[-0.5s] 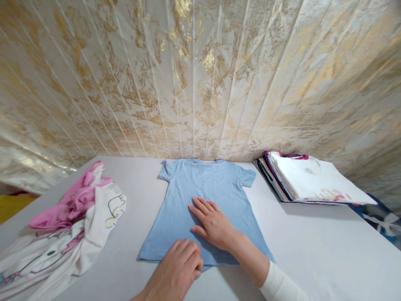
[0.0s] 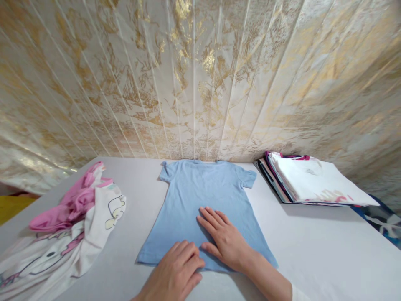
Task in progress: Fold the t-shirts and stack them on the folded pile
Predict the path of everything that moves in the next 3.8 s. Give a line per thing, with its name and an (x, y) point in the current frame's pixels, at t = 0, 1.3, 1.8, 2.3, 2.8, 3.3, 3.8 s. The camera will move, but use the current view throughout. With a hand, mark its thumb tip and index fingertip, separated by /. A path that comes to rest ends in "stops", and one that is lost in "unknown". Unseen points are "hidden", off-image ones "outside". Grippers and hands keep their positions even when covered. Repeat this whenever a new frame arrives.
light blue t-shirt: (206, 208) (207, 209) (209, 212) (203, 215) (200, 214) (203, 208) (200, 208)
left hand: (198, 268)/(201, 270) (204, 264)/(204, 268) (183, 252)/(194, 229) (194, 271)/(203, 234) (188, 237)/(199, 218) (194, 179)/(195, 171) (196, 181)/(197, 172)
right hand: (203, 239)/(199, 213) (220, 247)/(214, 248) (219, 263)/(210, 234) (198, 253)/(187, 226) (203, 206)/(201, 188) (215, 196)/(219, 183) (202, 180)/(204, 171)

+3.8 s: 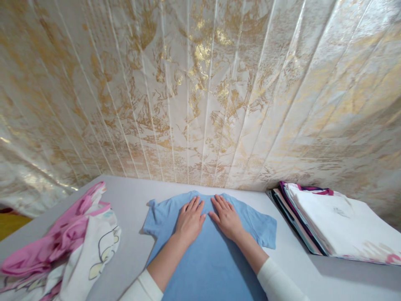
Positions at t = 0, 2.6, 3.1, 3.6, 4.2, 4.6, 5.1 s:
right hand: (209, 213)/(212, 200) (170, 229)/(170, 209) (195, 249)/(192, 223) (217, 228)/(216, 209) (220, 220)/(221, 205) (240, 245)/(237, 225) (263, 218)/(263, 217)

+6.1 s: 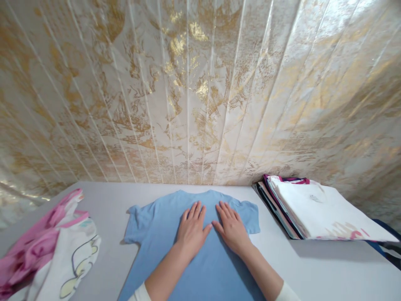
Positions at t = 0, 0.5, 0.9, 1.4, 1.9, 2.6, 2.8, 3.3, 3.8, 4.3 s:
light blue t-shirt: (194, 247) (200, 247) (198, 253) (199, 275) (201, 283) (197, 298) (197, 300) (196, 300) (197, 298) outside
left hand: (209, 223)/(206, 207) (192, 214)/(190, 200) (184, 217)/(183, 202) (178, 284)/(182, 251) outside/(174, 279) outside outside outside outside outside
right hand: (216, 219)/(217, 206) (221, 213)/(227, 201) (214, 222)/(221, 206) (219, 298)/(217, 257) outside outside outside outside outside outside

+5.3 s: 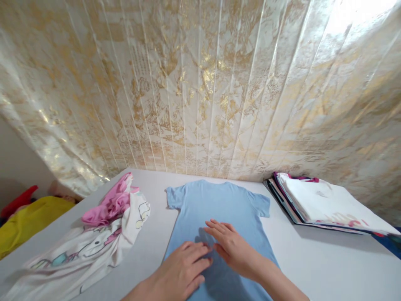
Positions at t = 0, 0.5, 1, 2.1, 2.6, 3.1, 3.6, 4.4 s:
light blue t-shirt: (217, 234) (215, 214) (211, 217) (212, 231) (212, 225) (213, 231) (216, 235) (214, 237)
right hand: (216, 247)/(202, 232) (183, 195)/(185, 185) (215, 219)/(214, 204) (231, 211)/(234, 199) (224, 196)/(224, 187) (227, 199)/(226, 188) (244, 261)/(242, 234) (225, 259)/(220, 232)

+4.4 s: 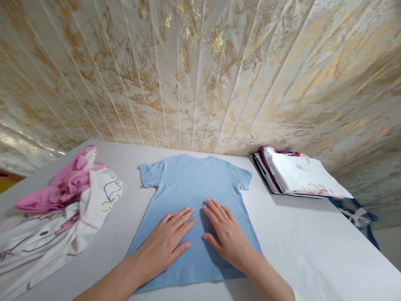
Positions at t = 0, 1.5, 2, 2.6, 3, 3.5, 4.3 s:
light blue t-shirt: (195, 211) (196, 181) stops
left hand: (189, 240)/(198, 222) (178, 179)/(185, 172) (161, 195)/(169, 188) (156, 206)/(162, 205) (149, 205)/(157, 208) (162, 221)/(168, 206) (184, 225)/(193, 207)
right hand: (206, 229)/(202, 206) (204, 182)/(201, 169) (183, 196)/(180, 182) (181, 197)/(180, 181) (181, 197)/(180, 180) (183, 195)/(181, 180) (188, 194)/(186, 178)

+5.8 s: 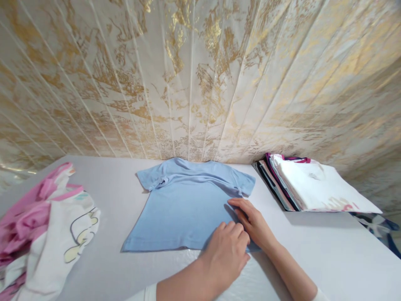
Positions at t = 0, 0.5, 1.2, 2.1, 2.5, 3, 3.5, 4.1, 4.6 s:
left hand: (250, 257)/(247, 247) (249, 247)/(251, 249) (250, 247)/(248, 245) (248, 244)/(248, 242) (248, 244)/(248, 242) (253, 247)/(252, 248) (247, 248)/(250, 245) (244, 266)/(246, 235) (243, 285)/(250, 244)

